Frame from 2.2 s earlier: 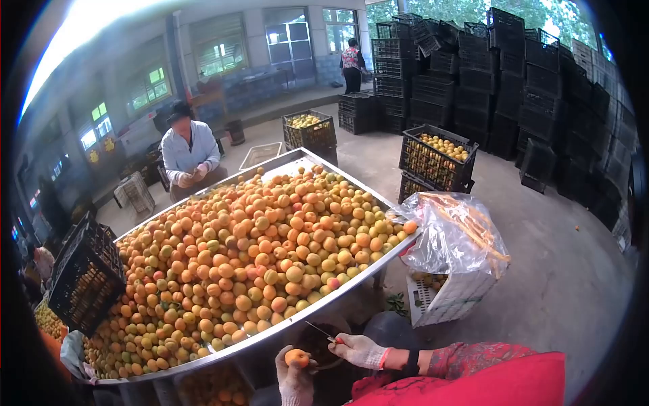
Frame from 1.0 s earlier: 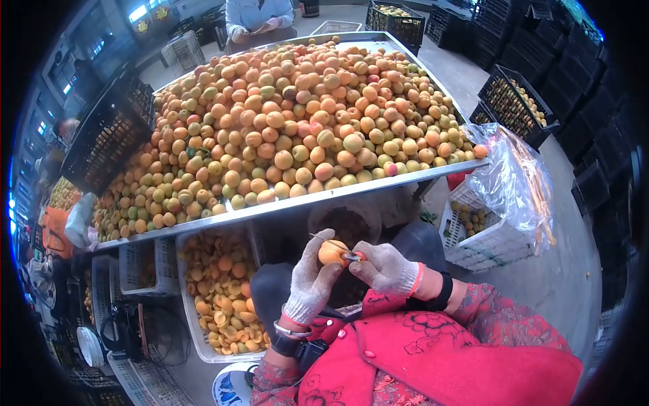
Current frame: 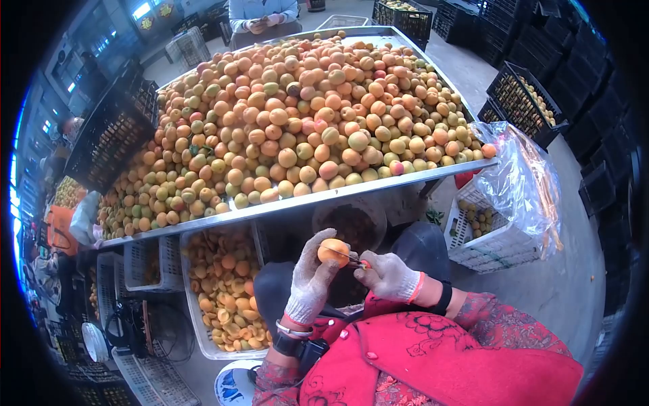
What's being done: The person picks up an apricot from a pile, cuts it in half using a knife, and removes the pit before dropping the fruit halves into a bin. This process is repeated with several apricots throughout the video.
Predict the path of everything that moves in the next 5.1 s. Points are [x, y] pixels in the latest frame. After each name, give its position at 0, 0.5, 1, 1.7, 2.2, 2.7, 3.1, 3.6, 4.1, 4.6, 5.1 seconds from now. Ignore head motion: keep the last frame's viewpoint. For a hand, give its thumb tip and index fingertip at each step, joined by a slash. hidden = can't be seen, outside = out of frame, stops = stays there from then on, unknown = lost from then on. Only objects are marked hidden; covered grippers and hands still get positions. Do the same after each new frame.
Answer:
red-handled curved knife: [355, 260] [355, 265] [352, 260] [351, 261] [347, 265] [353, 253] [341, 262] [351, 253] [368, 240] [390, 203] [378, 231]
orange apricot: [334, 253] [329, 250] [324, 245] [327, 248] [324, 251] [326, 250] [318, 254] [329, 263] [336, 252] [343, 267] [351, 269]
left hand: [339, 261]/[332, 233] [328, 257]/[339, 233] [296, 242]/[333, 228] [297, 241]/[331, 231] [305, 244]/[329, 234] [338, 256]/[327, 233] [322, 262]/[324, 242] [320, 267]/[330, 242] [316, 255]/[324, 237] [349, 272]/[345, 246] [363, 271]/[359, 259]
right hand: [353, 275]/[364, 273] [347, 278]/[354, 271] [345, 271]/[351, 259] [344, 272]/[349, 261] [347, 274]/[350, 282] [348, 263]/[353, 259] [342, 273]/[339, 273] [340, 277]/[335, 243] [361, 252]/[354, 247] [357, 216]/[363, 225] [348, 245]/[358, 254]

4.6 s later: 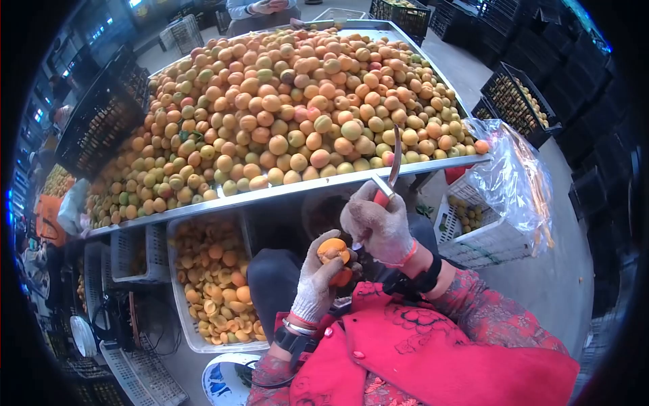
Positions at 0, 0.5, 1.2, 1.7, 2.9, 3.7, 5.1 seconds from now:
red-handled curved knife: [386, 189] [373, 218] [397, 199] [349, 224] [419, 186] [404, 186] [400, 187]
orange apricot: [335, 256] [343, 258] [361, 259] hidden hidden hidden hidden
yellow-orange apricot: hidden hidden hidden hidden hidden [269, 107] [278, 212]
left hand: [341, 261]/[337, 235] [355, 260]/[352, 248] [364, 269]/[368, 252] [353, 243]/[353, 233] [247, 134]/[242, 126] [269, 104]/[266, 99] [271, 214]/[280, 202]
right hand: [352, 201]/[358, 210] [342, 232]/[352, 241] [381, 193]/[389, 225] [346, 243]/[345, 234] [433, 182]/[412, 200] [416, 181]/[391, 205] [409, 187]/[388, 209]

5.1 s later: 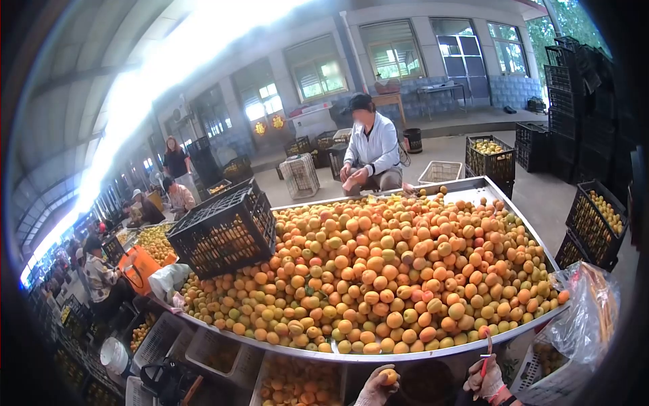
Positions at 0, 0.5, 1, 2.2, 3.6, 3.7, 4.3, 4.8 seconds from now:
red-handled curved knife: [488, 357] [487, 357] [487, 357] [474, 365] [423, 401] [424, 400] [433, 397] outside
yellow-orange apricot: [388, 377] [388, 376] [391, 376] [388, 385] outside outside [406, 401] [409, 399]
left hand: [383, 378]/[391, 369] [383, 376]/[392, 366] [386, 379]/[393, 367] [367, 378]/[396, 377] [401, 401]/[411, 400] [403, 401]/[413, 400] [376, 392]/[413, 390] [380, 393]/[417, 389]
right hand: [494, 358]/[475, 374] [497, 355]/[476, 372] [496, 354]/[476, 372] [474, 365]/[465, 375] outside outside [435, 403]/outside outside

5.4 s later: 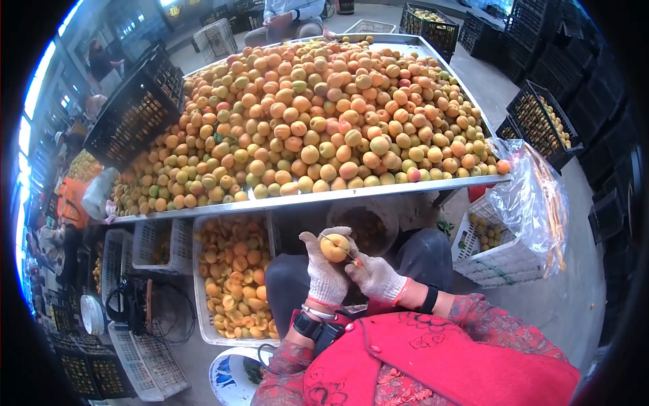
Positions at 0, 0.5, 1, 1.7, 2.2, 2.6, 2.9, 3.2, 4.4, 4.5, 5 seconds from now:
yellow-orange apricot: [335, 247] [343, 235] [343, 235] [346, 235] [344, 238] [345, 238] [341, 245] [344, 247] [346, 245] [349, 247] [354, 247]
left hand: [299, 235]/[342, 233] [334, 231]/[358, 226] [321, 226]/[351, 223] [333, 232]/[349, 222] [329, 229]/[352, 230] [335, 227]/[348, 226] [343, 237]/[344, 229] [346, 242]/[347, 229] [352, 247]/[352, 228] [356, 252]/[355, 229] [358, 258]/[356, 228]
right hand: [346, 268]/[351, 269] [353, 262]/[357, 261] [349, 261]/[354, 257] [355, 261]/[359, 258] [354, 261]/[356, 261] [353, 256]/[350, 260] [356, 259]/[353, 270] [358, 267]/[358, 283] [360, 265]/[358, 280] [359, 266]/[357, 282] [358, 274]/[356, 276]

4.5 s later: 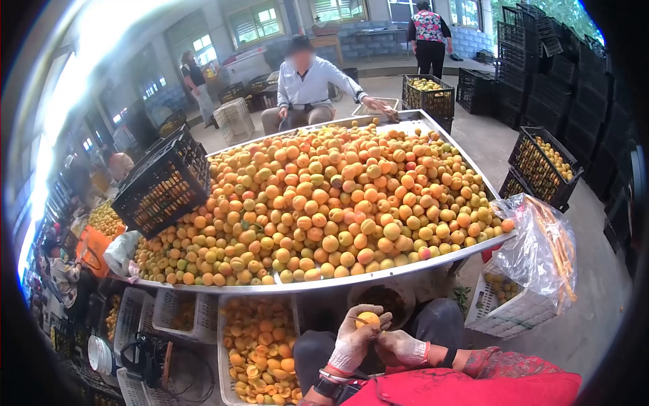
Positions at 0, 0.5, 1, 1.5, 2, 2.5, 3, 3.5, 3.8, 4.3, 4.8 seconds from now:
red-handled curved knife: [377, 331] [382, 333] [380, 339] [380, 346] [377, 345] [371, 361] [380, 317] [372, 323] [363, 327] [393, 300] [371, 308]
left hand: [373, 326]/[372, 308] [376, 331]/[373, 307] [376, 338]/[374, 309] [375, 347]/[374, 310] [369, 345]/[376, 306] [367, 339]/[360, 307] [363, 331]/[371, 313] [368, 328]/[370, 314] [349, 320]/[366, 314] [329, 315]/[358, 308] [272, 332]/[274, 326]
right hand: [377, 338]/[376, 351] [376, 345]/[375, 346] [377, 356]/[383, 358] [381, 357]/[390, 367] [384, 347]/[385, 371] [377, 360]/[382, 383] [378, 346]/[370, 308] [370, 348]/[362, 317] [366, 342]/[358, 317] [380, 321]/[373, 301] [363, 326]/[357, 314]

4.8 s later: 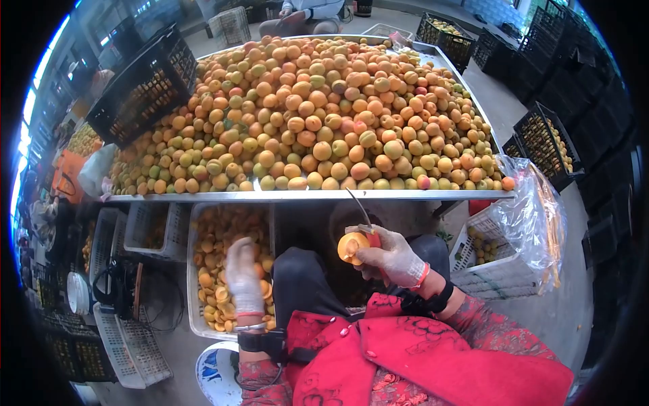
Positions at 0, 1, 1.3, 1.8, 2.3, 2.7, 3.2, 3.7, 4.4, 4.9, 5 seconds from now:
red-handled curved knife: [370, 229] [406, 220] [413, 225] [424, 210] [422, 206] [404, 226] [405, 217] [402, 211] [422, 205] [391, 207] [389, 214]
yellow-orange apricot: [353, 248] [353, 259] [358, 261] [370, 259] [372, 258] [370, 262] [368, 258] [365, 262] [370, 258] [305, 235] [265, 247]
left hand: [246, 249]/[249, 241] [358, 266]/[355, 248] [370, 269]/[363, 244] [378, 268]/[368, 248] [384, 264]/[373, 249] [381, 268]/[370, 253] [378, 264]/[368, 252] [376, 266]/[367, 250] [370, 250]/[376, 248] [312, 235]/[310, 230] [270, 246]/[269, 243]
right hand: [358, 251]/[350, 234] [378, 237]/[380, 239] [378, 227]/[379, 237] [403, 208]/[398, 226] [403, 203]/[398, 222] [379, 230]/[381, 240] [380, 219]/[383, 233] [385, 208]/[385, 225] [413, 197]/[406, 218] [377, 214]/[381, 205] [375, 221]/[377, 214]

